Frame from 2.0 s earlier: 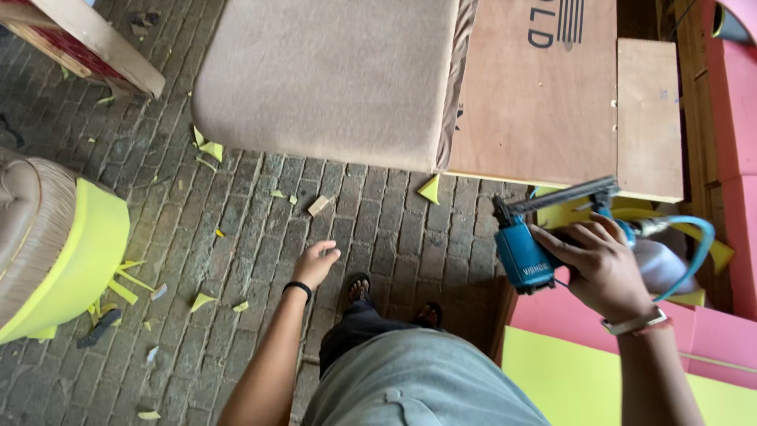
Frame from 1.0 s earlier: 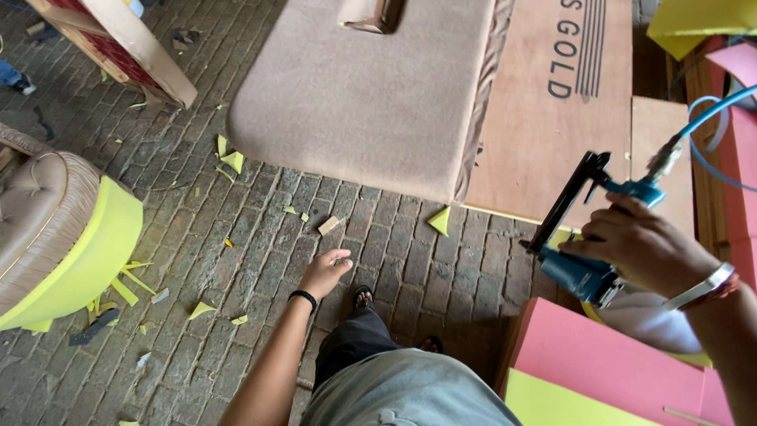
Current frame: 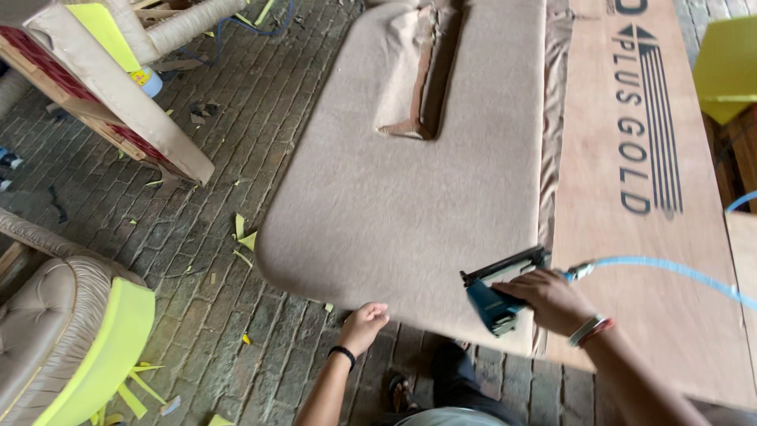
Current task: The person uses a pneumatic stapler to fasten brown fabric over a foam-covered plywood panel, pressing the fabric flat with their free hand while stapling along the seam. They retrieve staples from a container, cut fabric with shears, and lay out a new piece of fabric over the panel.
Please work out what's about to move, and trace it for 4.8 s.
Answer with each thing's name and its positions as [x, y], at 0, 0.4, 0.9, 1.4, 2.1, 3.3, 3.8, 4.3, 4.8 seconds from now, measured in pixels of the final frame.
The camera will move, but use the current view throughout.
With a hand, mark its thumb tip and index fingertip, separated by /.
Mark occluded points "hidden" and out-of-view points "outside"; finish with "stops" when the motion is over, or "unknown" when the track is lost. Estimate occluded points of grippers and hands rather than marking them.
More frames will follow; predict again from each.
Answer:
blue pneumatic stapler: [506, 290] [472, 224] [465, 237] [338, 258] [271, 199] [335, 116] [329, 92] stops
brown upholstery fabric: [408, 130] [408, 130] [408, 130] [408, 130] [408, 130] [408, 130] [382, 136] [370, 134] [372, 129]
left hand: [389, 312]/[388, 302] [366, 287]/[361, 280] [337, 269]/[335, 260] [285, 247]/[296, 242] [269, 217]/[281, 214] [316, 107]/[324, 98] [356, 78]/[379, 74] [357, 68]/[375, 76] [348, 62]/[367, 73]
right hand: [536, 300]/[491, 280] [474, 250]/[460, 223] [467, 275]/[466, 227] [349, 283]/[366, 262] [300, 222]/[300, 226] [332, 139]/[352, 141] [397, 67]/[413, 70] [400, 73]/[401, 88] [406, 77]/[409, 83]

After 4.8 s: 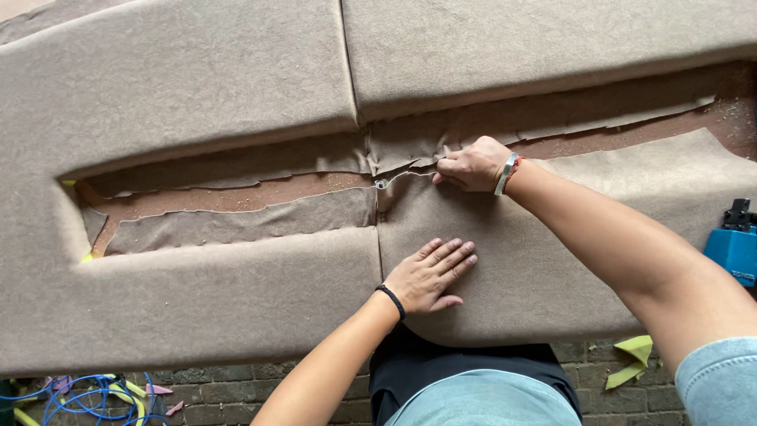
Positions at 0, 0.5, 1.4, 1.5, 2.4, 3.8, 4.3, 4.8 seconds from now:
blue pneumatic stapler: [736, 246] [736, 246] [736, 246] [736, 246] [736, 246] [545, 252] [543, 270] [521, 253]
brown upholstery fabric: [491, 225] [490, 222] [510, 236] [504, 236] [520, 231] [497, 258] [497, 263] [487, 275]
left hand: [464, 300]/[474, 253] [476, 287]/[492, 246] [487, 286]/[497, 241] [486, 297]/[496, 253] [508, 260]/[510, 218] [464, 286]/[488, 261] [462, 289]/[479, 245] [472, 265]/[481, 226]
right hand: [437, 182]/[451, 171] [434, 184]/[448, 176] [453, 175]/[480, 175] [454, 173]/[480, 173] [641, 194]/[626, 186] [531, 243]/[541, 264] [522, 262]/[532, 280] [510, 250]/[522, 274]

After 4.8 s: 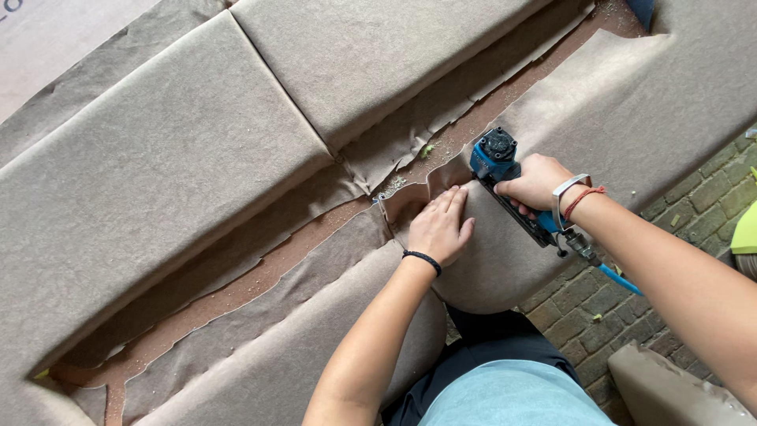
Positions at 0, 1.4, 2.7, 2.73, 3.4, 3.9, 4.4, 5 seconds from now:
blue pneumatic stapler: [511, 183] [475, 217] [439, 229] [437, 231] [438, 233] [597, 179] [705, 85] [716, 75]
brown upholstery fabric: [485, 225] [467, 244] [479, 196] [483, 193] [479, 196] [489, 182] stops
left hand: [472, 221]/[461, 184] [445, 251]/[432, 210] [399, 228]/[401, 192] [398, 228]/[402, 192] [392, 226]/[390, 186] [414, 241]/[406, 214] [608, 226]/[619, 183] [648, 122]/[640, 78]
right hand: [497, 189]/[518, 204] [466, 223]/[484, 233] [433, 236]/[457, 249] [431, 237]/[455, 250] [429, 240]/[450, 248] [586, 204]/[593, 178] [673, 120]/[700, 71] [686, 114]/[700, 69]

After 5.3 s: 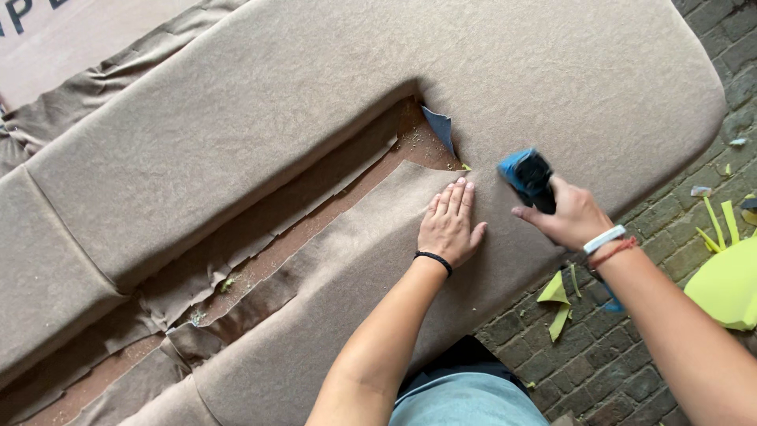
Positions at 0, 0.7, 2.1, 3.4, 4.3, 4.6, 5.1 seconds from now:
blue pneumatic stapler: [532, 183] [483, 181] [498, 190] [492, 198] [494, 191] [492, 191] [468, 203]
brown upholstery fabric: [349, 284] [349, 284] [349, 284] [342, 266] [345, 267] [339, 271] [331, 272]
left hand: [483, 225]/[468, 183] [473, 218]/[457, 186] [456, 242]/[437, 203] [448, 243]/[441, 200] [458, 233]/[450, 194] [457, 233]/[450, 193] [436, 240]/[427, 205]
right hand: [522, 211]/[539, 181] [485, 196]/[500, 199] [493, 216]/[515, 181] [401, 175]/[401, 170] [485, 208]/[494, 211] [482, 207]/[491, 213] [463, 218]/[473, 223]

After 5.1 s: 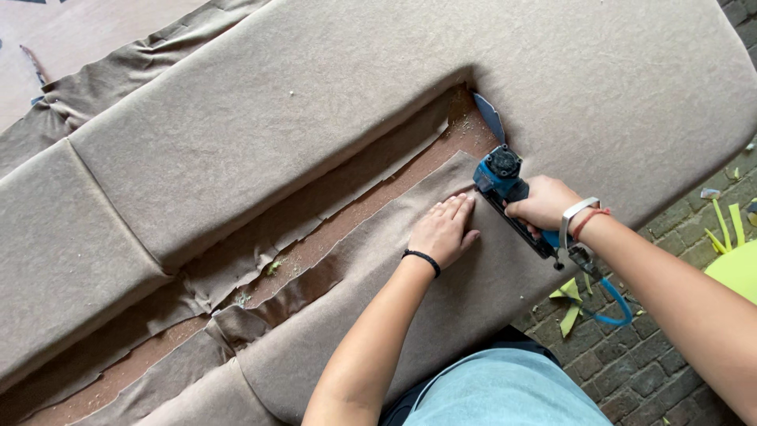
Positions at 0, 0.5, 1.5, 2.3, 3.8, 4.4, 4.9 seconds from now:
blue pneumatic stapler: [512, 195] [506, 206] [500, 213] [373, 230] hidden hidden hidden
brown upholstery fabric: [378, 260] [32, 304] stops
left hand: [477, 232]/[467, 197] [448, 282]/[442, 240] [453, 248]/[440, 213] [332, 289]/[330, 299] outside outside outside
right hand: [508, 210]/[518, 216] [491, 220]/[503, 222] [485, 223]/[493, 220] [367, 225]/[340, 212] outside outside outside

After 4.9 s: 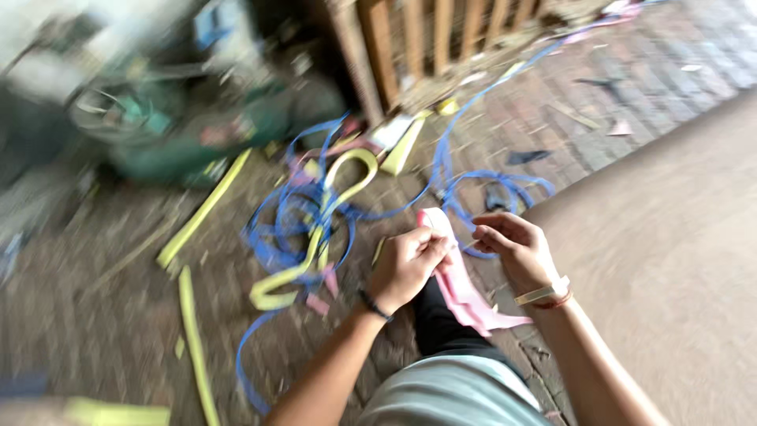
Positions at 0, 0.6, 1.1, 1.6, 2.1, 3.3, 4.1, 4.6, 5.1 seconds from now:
short staple strip: [470, 245] [580, 126] outside outside outside outside outside outside hidden
left hand: [451, 237]/[452, 248] outside outside outside outside outside outside outside outside
right hand: [483, 228]/[476, 221] [597, 126]/[591, 123] outside outside outside outside outside outside outside

